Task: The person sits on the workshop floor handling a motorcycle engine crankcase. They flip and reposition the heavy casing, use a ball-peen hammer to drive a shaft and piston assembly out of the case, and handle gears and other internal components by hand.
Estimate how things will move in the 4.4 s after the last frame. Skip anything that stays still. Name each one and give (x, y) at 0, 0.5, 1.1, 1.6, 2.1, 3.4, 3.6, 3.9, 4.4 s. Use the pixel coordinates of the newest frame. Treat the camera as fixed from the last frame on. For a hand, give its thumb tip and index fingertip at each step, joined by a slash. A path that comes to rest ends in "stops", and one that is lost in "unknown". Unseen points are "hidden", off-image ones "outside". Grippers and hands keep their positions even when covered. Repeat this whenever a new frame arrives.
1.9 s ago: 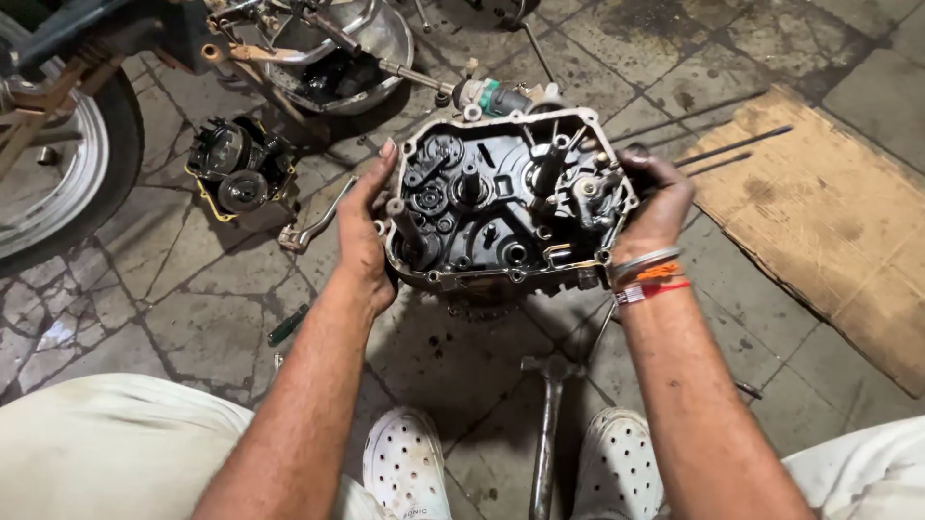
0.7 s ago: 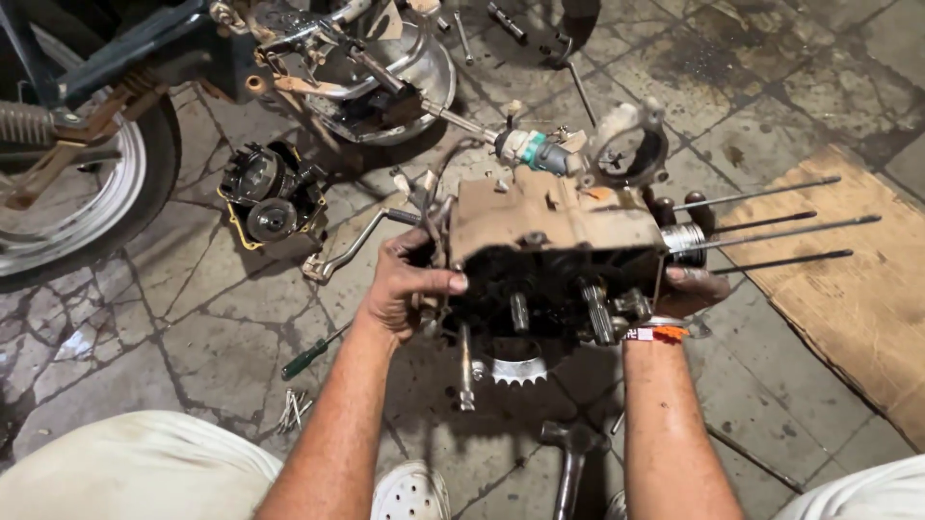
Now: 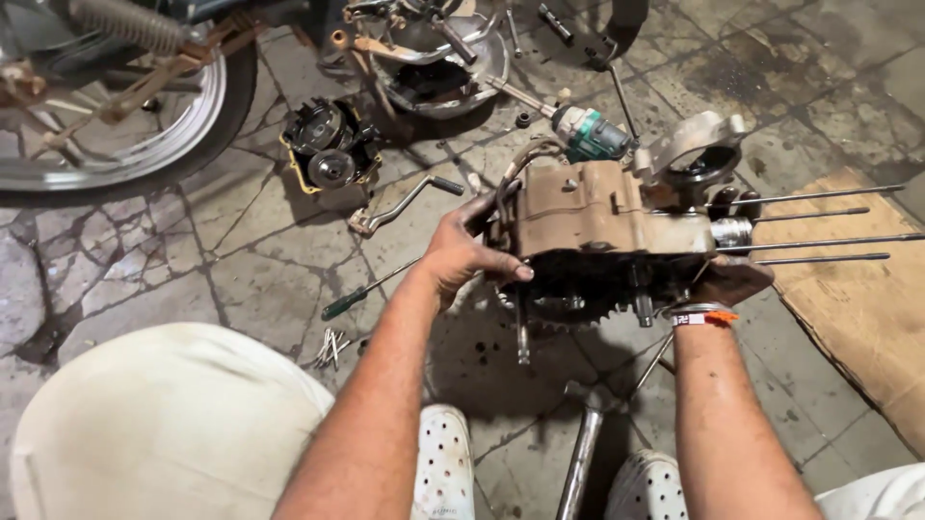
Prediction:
motorcycle engine crankcase with long studs: (607, 235) (621, 239) (600, 240) (612, 238) (622, 241) (574, 238) (568, 237) (553, 239) (601, 241)
left hand: (522, 274)/(512, 200) (485, 199)/(497, 209) (492, 193)/(482, 197) (527, 164)/(530, 177) (521, 137)/(548, 158) (570, 172)/(508, 182) (571, 183)/(520, 186) (514, 246)/(443, 233) (580, 341)/(550, 374)
right hand: (699, 272)/(696, 206) (679, 262)/(657, 200) (726, 269)/(713, 209) (725, 296)/(764, 237) (734, 351)/(773, 264) unknown

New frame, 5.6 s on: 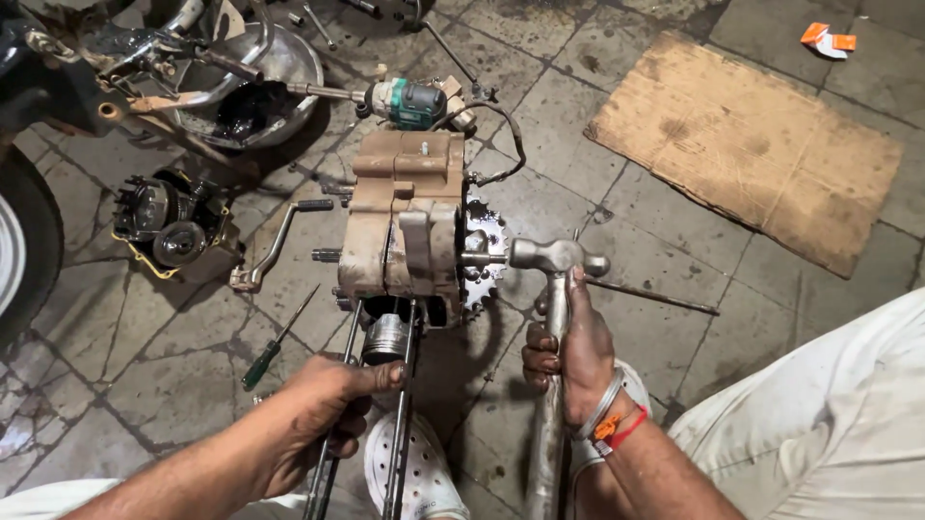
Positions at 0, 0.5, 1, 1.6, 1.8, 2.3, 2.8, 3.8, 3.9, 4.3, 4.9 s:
motorcycle engine crankcase with long studs: (403, 228) (401, 223) (398, 223) (396, 221) (395, 220) (390, 221) stops
steel ball-peen hammer: (554, 368) (558, 361) (552, 367) (552, 369) (548, 367) (542, 359) (543, 354) (538, 358) (542, 349) (545, 357) (554, 350)
left hand: (400, 370)/(371, 396) (399, 365)/(377, 392) (396, 360)/(371, 388) (395, 359)/(371, 387) (390, 353)/(364, 382) (386, 349)/(357, 377) (387, 353)/(360, 378) (381, 354)/(355, 381) stops
right hand: (584, 270)/(546, 310) (592, 264)/(551, 303) (578, 266)/(541, 308) (574, 265)/(540, 310) (576, 265)/(538, 309) (575, 257)/(536, 301) (586, 256)/(545, 296) (571, 255)/(530, 300) (588, 253)/(541, 292) (577, 259)/(536, 301) (610, 257)/(560, 293)

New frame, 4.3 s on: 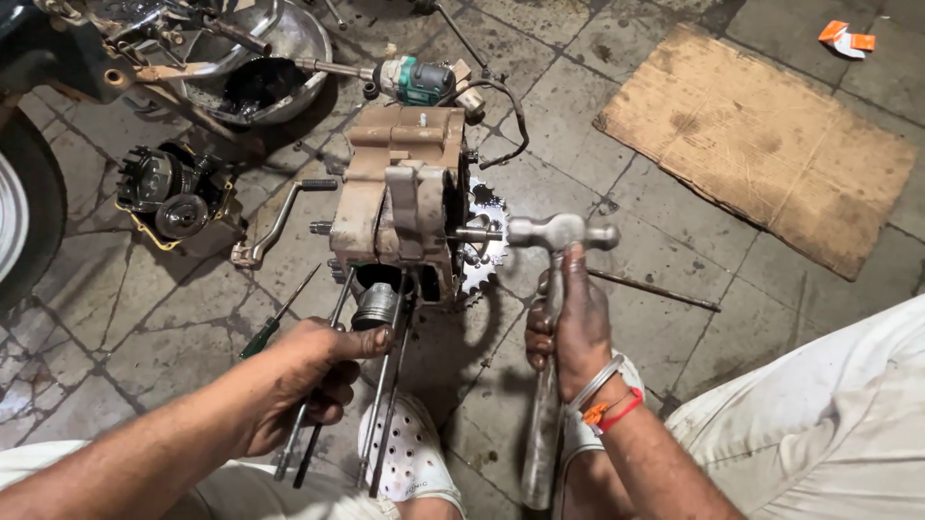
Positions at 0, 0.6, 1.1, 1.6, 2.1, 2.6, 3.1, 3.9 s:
steel ball-peen hammer: (549, 347) (560, 341) (553, 343) (549, 346) (548, 349) (546, 353) (544, 349) (525, 366)
right hand: (586, 250)/(543, 291) (620, 249)/(568, 284) (625, 252)/(570, 281) (612, 255)/(563, 291) (611, 255)/(561, 291) (614, 264)/(560, 295) (614, 263)/(558, 291) (583, 268)/(543, 307)

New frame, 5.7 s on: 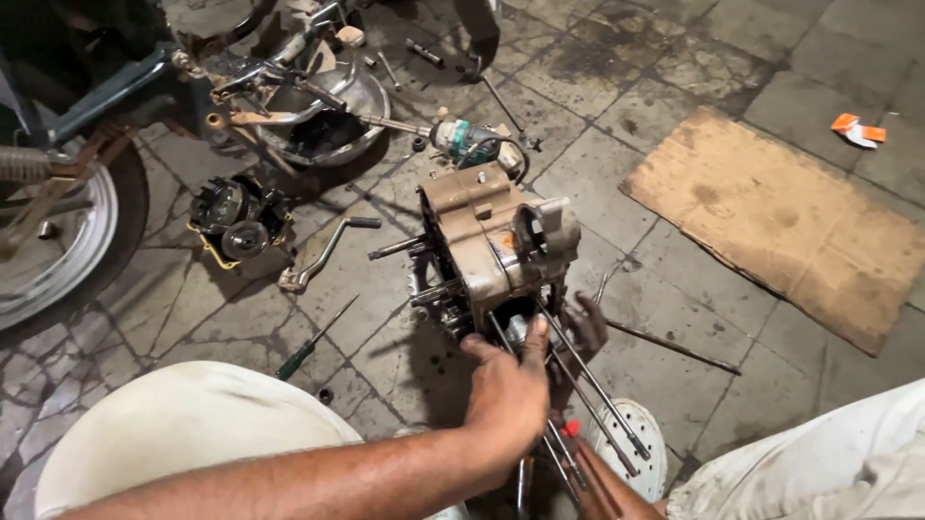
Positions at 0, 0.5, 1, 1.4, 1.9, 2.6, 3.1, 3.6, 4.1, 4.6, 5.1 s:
left hand: (541, 321)/(458, 346) (559, 309)/(503, 330) (380, 209)/(398, 237) (409, 231)/(425, 230) (395, 197)/(412, 205) (401, 204)/(441, 221) (411, 214)/(445, 230) (413, 222)/(399, 255) (458, 222)/(425, 226) (467, 234)/(469, 204) (465, 212)/(460, 190)
right hand: outside/(642, 482) (542, 352)/(570, 301) (623, 282)/(613, 237) (612, 262)/(603, 231) (605, 195)/(566, 196) (599, 188)/(554, 201) (588, 207)/(564, 215) (588, 217)/(574, 226) (562, 350)/(566, 355) unknown

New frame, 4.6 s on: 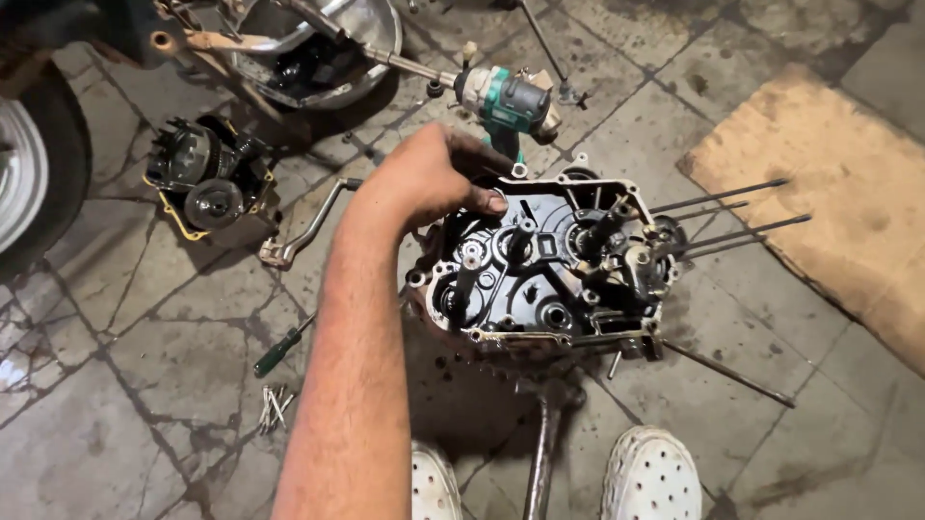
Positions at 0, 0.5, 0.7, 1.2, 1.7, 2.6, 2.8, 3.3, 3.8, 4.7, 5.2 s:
motorcycle engine crankcase with long studs: (538, 267) (533, 247) (547, 254) (556, 255) (561, 262) (558, 261) (551, 255) (537, 262) (542, 254) (523, 256) (531, 255)
steel ball-peen hammer: (542, 462) (542, 462) (542, 462) (540, 480) (558, 470) (572, 483) (575, 475) (585, 479) (583, 464) (622, 449) (650, 427)
left hand: (496, 215)/(501, 169) (497, 185)/(491, 148) (448, 137)/(450, 136) (475, 146)/(443, 139) (516, 176)/(467, 181) (506, 191)/(459, 187) (501, 194)/(464, 187) (499, 206)/(470, 206) (492, 217)/(471, 218) (486, 219)/(466, 218) (497, 229)/(483, 232)

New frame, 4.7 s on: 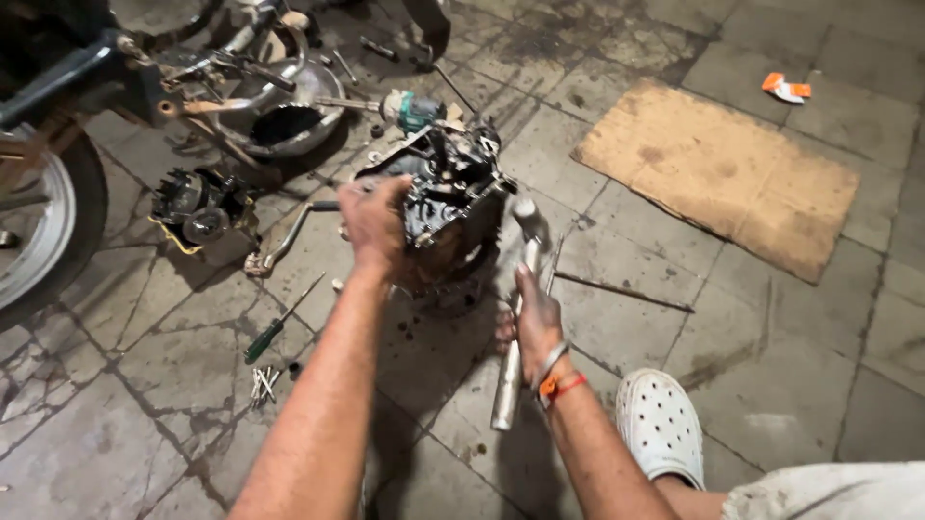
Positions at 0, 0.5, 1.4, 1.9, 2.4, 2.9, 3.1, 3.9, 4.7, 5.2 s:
steel ball-peen hammer: (519, 308) (526, 277) (549, 324) (533, 300) (531, 278) (542, 386) (536, 393) (541, 392) (499, 400) (452, 382)
left hand: (401, 172)/(390, 178) (410, 178)/(403, 185) (416, 189)/(408, 193) (405, 179)/(396, 188) (412, 184)/(402, 184) (421, 195)/(421, 187) (423, 193)/(420, 187) (386, 148)/(394, 176) (345, 130)/(363, 145) (351, 128)/(363, 149)
right hand: (524, 265)/(516, 296) (530, 242)/(520, 276) (555, 285)/(546, 316) (532, 256)/(527, 290) (523, 239)/(523, 273) (518, 365)/(539, 375) (525, 296)/(539, 313) (523, 316)/(541, 319) (492, 353)/(496, 386) (442, 343)/(443, 355)

